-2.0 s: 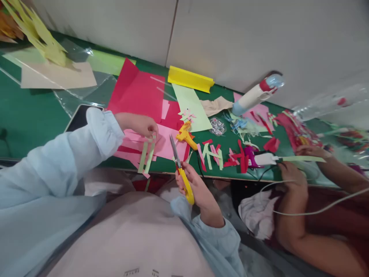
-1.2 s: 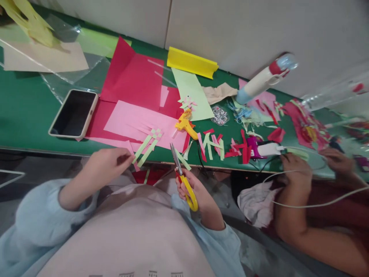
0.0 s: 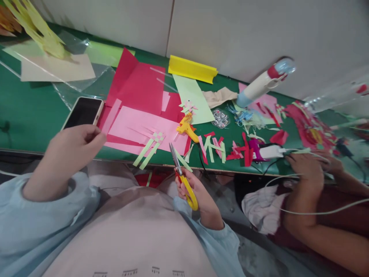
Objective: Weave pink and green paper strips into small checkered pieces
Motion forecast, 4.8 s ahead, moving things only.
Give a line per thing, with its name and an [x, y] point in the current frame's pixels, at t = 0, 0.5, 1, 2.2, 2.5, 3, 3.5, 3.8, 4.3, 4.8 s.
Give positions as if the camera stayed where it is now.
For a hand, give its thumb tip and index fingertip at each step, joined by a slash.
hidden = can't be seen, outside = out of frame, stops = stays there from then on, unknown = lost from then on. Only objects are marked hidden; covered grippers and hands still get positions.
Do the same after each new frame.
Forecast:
yellow-handled scissors: [183, 178] [182, 177] [180, 186] [164, 195] [165, 197] [168, 198] stops
pink and green woven paper piece: [158, 138] [158, 138] [157, 143] [152, 151] [157, 153] [163, 156] stops
pink paper strip: [111, 117] [122, 133] stops
left hand: [103, 137]/[98, 146] [142, 163]/[136, 160] [135, 168]/[139, 166] [135, 173]/[134, 177] [147, 180]/[147, 183] [156, 187]/[158, 188] [152, 176]/[154, 176] [156, 172]/[155, 179] [159, 171]/[157, 179] [161, 172]/[158, 180]
right hand: [177, 184]/[176, 172] [177, 183]/[175, 172] [175, 193]/[173, 183] [160, 201]/[160, 193] [162, 203]/[160, 197] [165, 203]/[162, 196] [166, 202]/[164, 196] stops

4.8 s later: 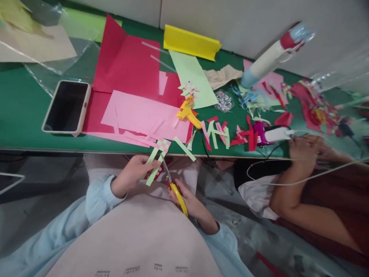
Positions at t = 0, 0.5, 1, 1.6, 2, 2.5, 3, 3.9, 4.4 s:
yellow-handled scissors: [172, 185] [173, 184] [172, 184] [172, 184] [171, 184] [171, 184] [171, 184] [172, 184] [189, 184]
right hand: [168, 192]/[168, 187] [169, 192]/[168, 185] [170, 192]/[168, 185] [170, 192]/[168, 186] [169, 192]/[167, 187] [169, 192]/[167, 185] [169, 192]/[167, 185] [169, 192]/[168, 183] [184, 194]/[183, 181]

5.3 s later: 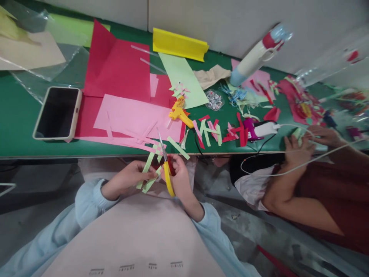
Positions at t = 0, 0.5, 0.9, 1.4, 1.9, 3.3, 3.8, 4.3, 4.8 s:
yellow-handled scissors: [166, 165] [206, 123] [199, 117] [174, 123] [164, 119] [174, 171] [165, 183] [160, 185] [161, 181]
pink and green woven paper piece: [158, 150] [158, 148] [157, 147] [153, 140] [153, 137] [122, 154] [123, 162] [122, 162] [120, 163]
light green paper strip offcut: [151, 182] [184, 134] [180, 130] hidden hidden [179, 132] stops
left hand: [160, 174]/[157, 179] [156, 159]/[156, 166] [150, 153]/[154, 153] [143, 144]/[144, 143] [132, 137]/[132, 128] [129, 158]/[126, 161] [133, 165]/[127, 173] [135, 161]/[133, 163] [135, 164]/[133, 164]
right hand: [158, 172]/[167, 157] [194, 126]/[206, 119] [192, 121]/[203, 114] [165, 130]/[173, 120] [154, 129]/[161, 115] [170, 174]/[167, 172] [162, 187]/[159, 186] [155, 191]/[154, 186] [158, 188]/[158, 182]

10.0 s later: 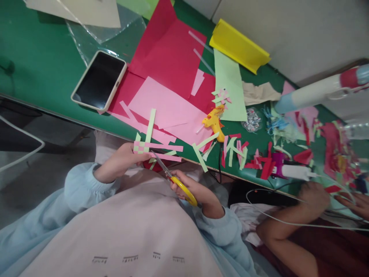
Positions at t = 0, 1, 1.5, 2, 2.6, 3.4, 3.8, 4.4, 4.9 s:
yellow-handled scissors: [172, 178] [170, 178] [170, 177] [173, 177] [189, 178] [197, 176] [206, 177] [203, 175] [196, 169]
pink and green woven paper piece: [142, 147] [143, 147] [143, 147] [144, 146] [145, 145] [152, 141] [164, 127] [168, 117] [168, 117]
left hand: [154, 155]/[154, 154] [157, 155]/[147, 159] [156, 155]/[146, 159] [158, 154]/[146, 157] [158, 152]/[145, 159] [158, 150]/[143, 157] [155, 133]/[144, 123] [164, 104]/[166, 99] [151, 128]/[155, 122]
right hand: [171, 188]/[170, 179] [167, 187]/[167, 178] [167, 185]/[167, 179] [169, 183]/[168, 177] [185, 186]/[182, 178] [195, 179]/[186, 171] [205, 184]/[194, 172] [202, 180]/[192, 172] [194, 172]/[187, 166]

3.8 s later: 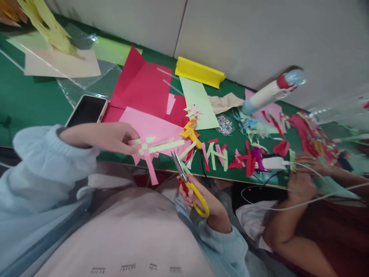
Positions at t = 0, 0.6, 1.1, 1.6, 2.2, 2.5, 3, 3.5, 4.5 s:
yellow-handled scissors: [189, 185] [187, 184] [179, 179] [178, 179] [177, 180] [176, 180] [172, 176] [172, 172] [171, 183]
pink and green woven paper piece: [144, 147] [150, 137] [150, 137] [150, 137] [150, 137] [150, 137] [148, 137] stops
left hand: [136, 154]/[123, 147] [144, 127]/[145, 122] [134, 150]/[138, 144] [153, 161]/[155, 147] [156, 165]/[156, 147] [156, 165]/[156, 147] [150, 162]/[151, 162] [147, 161]/[146, 164] [134, 167]/[134, 172]
right hand: [187, 191]/[178, 182] [184, 188]/[177, 183] [176, 182]/[171, 178] [176, 182]/[171, 179] [176, 183]/[169, 180] [174, 183]/[168, 180] [166, 183]/[166, 174] [164, 182]/[165, 168] [166, 192]/[163, 180]

